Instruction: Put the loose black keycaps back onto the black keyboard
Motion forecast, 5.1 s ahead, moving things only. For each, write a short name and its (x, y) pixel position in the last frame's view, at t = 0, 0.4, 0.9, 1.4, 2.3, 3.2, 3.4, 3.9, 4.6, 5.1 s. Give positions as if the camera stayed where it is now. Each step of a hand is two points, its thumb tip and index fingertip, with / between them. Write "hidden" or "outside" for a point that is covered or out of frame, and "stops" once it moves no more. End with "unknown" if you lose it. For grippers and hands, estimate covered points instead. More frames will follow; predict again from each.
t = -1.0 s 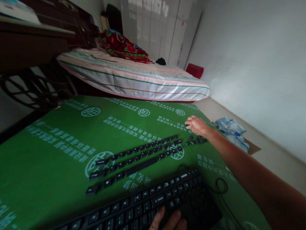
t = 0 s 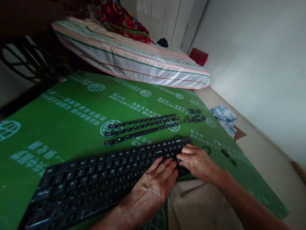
small black keycap: (179, 160) (179, 161) (179, 161) (181, 160) (177, 153) (178, 154) (177, 154) hidden hidden hidden
left hand: (170, 182)/(179, 173) (169, 182)/(180, 173) (171, 183)/(180, 173) (172, 185)/(179, 175) (171, 185)/(178, 175) (171, 185)/(178, 176) (171, 186)/(179, 175) (171, 186)/(179, 175) (171, 183)/(179, 174) (177, 180)/(180, 166)
right hand: (180, 162)/(181, 164) (179, 163)/(178, 164) (179, 163)/(178, 163) (181, 161)/(179, 162) (179, 155)/(175, 152) (179, 154)/(177, 156) (179, 152)/(177, 157) (179, 151)/(179, 157) (180, 150)/(182, 158) (179, 150)/(183, 159)

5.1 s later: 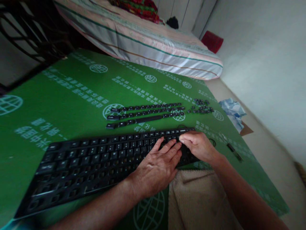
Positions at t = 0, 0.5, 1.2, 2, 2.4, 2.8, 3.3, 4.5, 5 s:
left hand: (178, 168)/(182, 155) (178, 168)/(182, 154) (178, 169)/(181, 155) (178, 169)/(182, 154) (178, 169)/(181, 156) (177, 168)/(179, 158) (177, 169)/(180, 157) (173, 166)/(178, 157) (174, 166)/(176, 157)
right hand: (182, 139)/(185, 148) (185, 143)/(181, 146) (183, 143)/(181, 146) (183, 151)/(178, 144) (184, 151)/(180, 142) (183, 151)/(180, 144) (184, 150)/(183, 139) (199, 139)/(196, 132) (197, 139)/(195, 132)

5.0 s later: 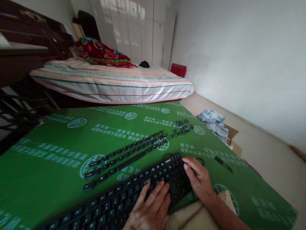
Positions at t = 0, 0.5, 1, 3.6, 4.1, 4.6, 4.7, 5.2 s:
small black keycap: hidden hidden hidden (174, 123) (172, 123) (172, 138) (175, 154) (172, 175)
left hand: (170, 212)/(171, 198) (165, 210)/(167, 200) (165, 211)/(166, 201) unknown
right hand: (186, 167)/(182, 161) (184, 169)/(180, 164) (184, 169)/(179, 164) (177, 122)/(173, 124) (176, 123)/(172, 125) (174, 140)/(166, 135) (177, 154)/(166, 147) outside/(163, 215)

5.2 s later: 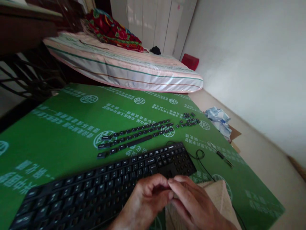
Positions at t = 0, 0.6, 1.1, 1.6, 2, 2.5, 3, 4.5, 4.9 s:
small black keycap: (177, 157) (170, 190) (171, 187) (176, 160) (176, 159) (176, 160) (176, 159) hidden hidden
left hand: (174, 192)/(172, 197) (175, 197)/(170, 189) (174, 194)/(171, 186) (170, 201)/(172, 207) (171, 203)/(173, 208) (170, 203)/(172, 209) (173, 198)/(174, 202) (177, 174)/(180, 165) (177, 175)/(180, 165)
right hand: (177, 202)/(171, 183) (171, 201)/(167, 194) (175, 195)/(171, 189) (177, 161)/(176, 159) (176, 160)/(176, 159) (176, 161)/(176, 159) (178, 160)/(176, 159) stops

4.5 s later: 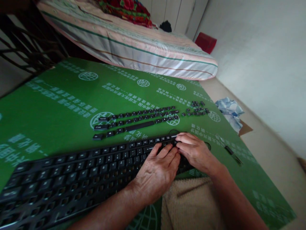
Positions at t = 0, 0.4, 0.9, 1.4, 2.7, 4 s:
left hand: (177, 166)/(181, 156) (177, 166)/(182, 156) (176, 167)/(180, 161) (178, 182)/(178, 181) (178, 181)/(180, 179) (175, 181)/(180, 175)
right hand: (179, 148)/(176, 150) (180, 150)/(176, 151) (182, 154)/(176, 149) (181, 157)/(176, 152) (181, 157)/(176, 150) (189, 144)/(184, 137)

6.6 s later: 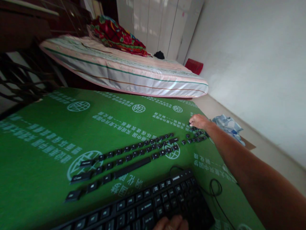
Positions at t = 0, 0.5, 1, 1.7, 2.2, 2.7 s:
small black keycap: (190, 124) (189, 123) (188, 129) (191, 194) stops
right hand: (190, 126)/(190, 123) (189, 125)/(190, 123) (188, 133)/(187, 131) (192, 195)/(195, 198) (191, 196)/(195, 200) (191, 196)/(196, 201)

